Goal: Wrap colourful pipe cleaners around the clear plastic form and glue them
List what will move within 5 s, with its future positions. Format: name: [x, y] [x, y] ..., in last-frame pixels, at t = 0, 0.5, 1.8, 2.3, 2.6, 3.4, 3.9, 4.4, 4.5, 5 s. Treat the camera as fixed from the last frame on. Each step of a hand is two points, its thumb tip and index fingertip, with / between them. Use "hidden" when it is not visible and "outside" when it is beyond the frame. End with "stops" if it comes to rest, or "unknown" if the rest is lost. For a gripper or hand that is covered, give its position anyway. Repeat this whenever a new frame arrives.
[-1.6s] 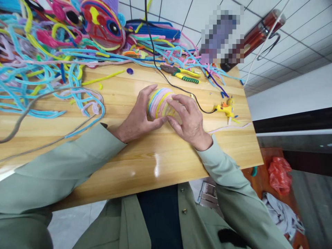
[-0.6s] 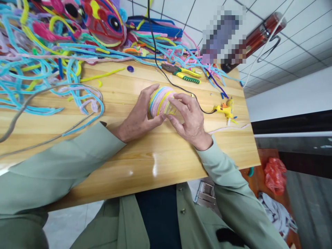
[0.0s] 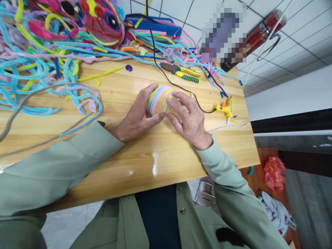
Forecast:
clear plastic form wrapped in colourful pipe cleaners: [162, 101] [162, 101] [161, 102] [162, 102] [161, 101] [167, 106] [169, 107] stops
left hand: [165, 118]/[160, 86] [166, 117]/[160, 86] [164, 114]/[161, 89] [165, 112]/[161, 90] [164, 111]/[161, 89] [163, 113]/[172, 95] [164, 113]/[171, 97] [162, 110]/[171, 99] [161, 109]/[171, 99] [161, 109]/[172, 101]
right hand: [168, 115]/[163, 99] [170, 115]/[164, 103] [168, 115]/[160, 104] [168, 114]/[161, 103] [167, 114]/[159, 104] [165, 117]/[171, 97] stops

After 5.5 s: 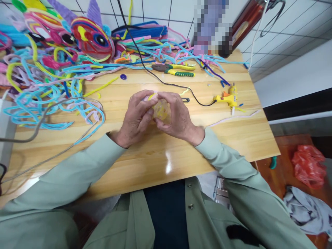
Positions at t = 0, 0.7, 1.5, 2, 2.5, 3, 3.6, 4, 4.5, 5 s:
clear plastic form wrapped in colourful pipe cleaners: [159, 109] [155, 109] [151, 111] [151, 113] [152, 112] [150, 115] [151, 114] [152, 114] [154, 115] [154, 116]
left hand: [152, 111]/[158, 103] [147, 112]/[153, 103] [144, 114]/[149, 104] [144, 115]/[153, 102] [144, 115]/[151, 102] [146, 120]/[147, 105] [151, 121]/[146, 102] [150, 120]/[152, 104] [151, 123]/[153, 110] [151, 123]/[154, 107]
right hand: [154, 117]/[153, 94] [154, 120]/[161, 91] [152, 124]/[152, 91] [152, 127]/[151, 97] [153, 126]/[152, 96] [152, 127]/[144, 100] [156, 126]/[149, 96] [157, 128]/[151, 98] [159, 129]/[159, 101] [157, 128]/[154, 103]

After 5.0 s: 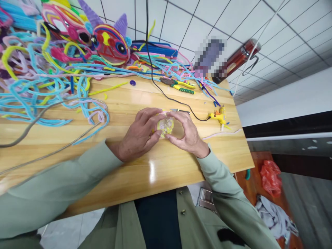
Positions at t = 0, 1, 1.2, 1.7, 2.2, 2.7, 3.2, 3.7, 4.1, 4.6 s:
left hand: [160, 131]/[168, 117] [160, 132]/[162, 115] [164, 133]/[163, 114] [163, 134]/[164, 116] [161, 132]/[168, 115] [157, 127]/[165, 116] [158, 128]/[165, 117] [156, 125]/[163, 117] stops

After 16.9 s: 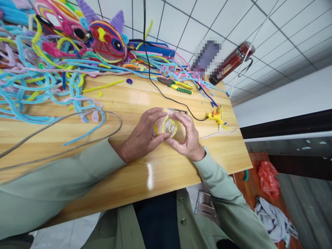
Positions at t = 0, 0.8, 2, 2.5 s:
left hand: [167, 135]/[169, 115] [167, 134]/[169, 118] [167, 135]/[168, 118] [161, 131]/[168, 118]
right hand: [165, 141]/[174, 115] [170, 143]/[181, 115] [166, 140]/[175, 116] [166, 139]/[173, 116]

